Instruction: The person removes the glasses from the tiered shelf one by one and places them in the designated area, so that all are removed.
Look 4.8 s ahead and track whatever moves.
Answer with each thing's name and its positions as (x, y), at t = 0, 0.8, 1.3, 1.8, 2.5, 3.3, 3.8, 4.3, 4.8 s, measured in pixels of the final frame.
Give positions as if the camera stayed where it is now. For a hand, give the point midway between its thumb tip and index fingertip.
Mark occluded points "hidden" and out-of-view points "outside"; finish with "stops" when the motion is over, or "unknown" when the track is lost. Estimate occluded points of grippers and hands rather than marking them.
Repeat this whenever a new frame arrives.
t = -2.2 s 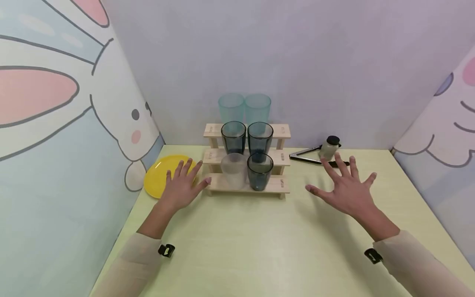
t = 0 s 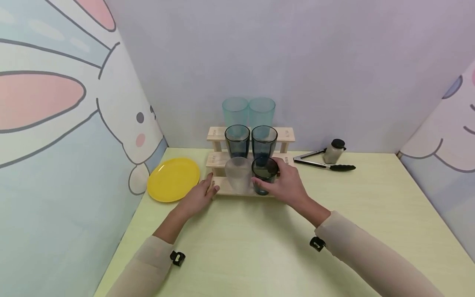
dark gray glass: (264, 176) (296, 173) (314, 174) stops
right hand: (261, 172) (294, 167) (314, 168) (318, 170) (318, 169) (284, 166) (252, 174) (238, 173) (236, 168)

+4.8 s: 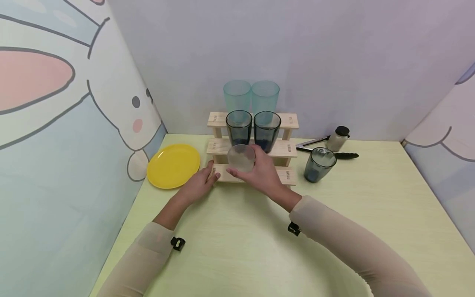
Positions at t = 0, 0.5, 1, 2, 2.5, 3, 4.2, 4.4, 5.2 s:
frosted clear glass: (241, 162) (242, 162) (250, 164) (280, 164) (296, 169) (318, 179) (352, 171) (349, 169) (345, 166)
right hand: (237, 157) (236, 157) (244, 160) (275, 161) (291, 165) (313, 175) (352, 165) (349, 163) (344, 160)

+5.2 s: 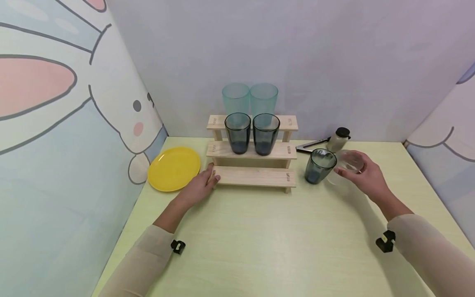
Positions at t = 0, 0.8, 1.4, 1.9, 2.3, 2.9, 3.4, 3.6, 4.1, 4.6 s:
right hand: (345, 161) (347, 159) (354, 146) (332, 132) (301, 130) (271, 129) (264, 127) (262, 126) stops

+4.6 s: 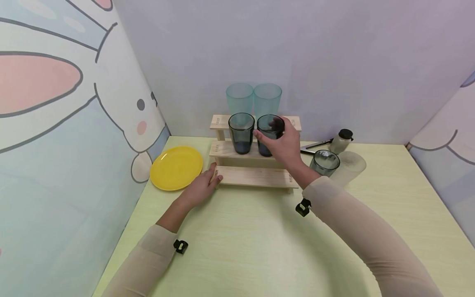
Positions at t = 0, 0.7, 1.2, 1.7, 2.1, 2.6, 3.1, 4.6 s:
dark gray glass: (269, 134) (277, 136) (286, 137) (305, 136) (321, 135) (342, 134) (367, 134) (381, 162)
right hand: (264, 123) (270, 125) (281, 126) (299, 126) (318, 125) (342, 124) (367, 124) (379, 156)

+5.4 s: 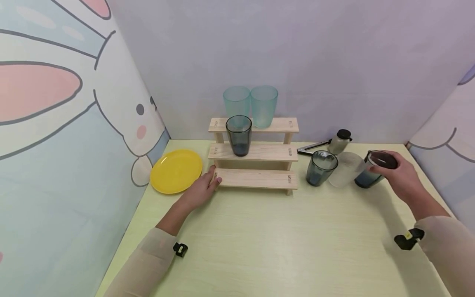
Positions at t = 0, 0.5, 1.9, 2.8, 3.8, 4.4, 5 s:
right hand: (375, 161) (374, 163) (373, 166) (380, 149) (327, 133) (292, 134) (263, 135)

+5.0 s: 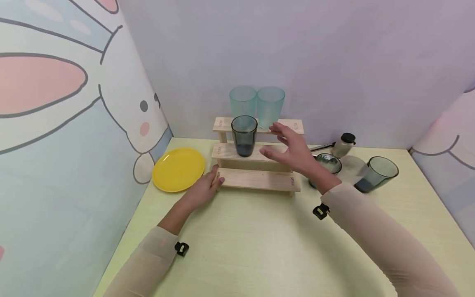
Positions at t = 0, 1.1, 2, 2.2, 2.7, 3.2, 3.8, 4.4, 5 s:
dark gray glass: (244, 135) (244, 135) (244, 135) (245, 135) (248, 135) (253, 138) (268, 147) (288, 160) (312, 177)
right hand: (268, 136) (242, 127) (241, 125) (241, 125) (243, 126) (246, 128) (261, 139) (283, 153) (308, 174)

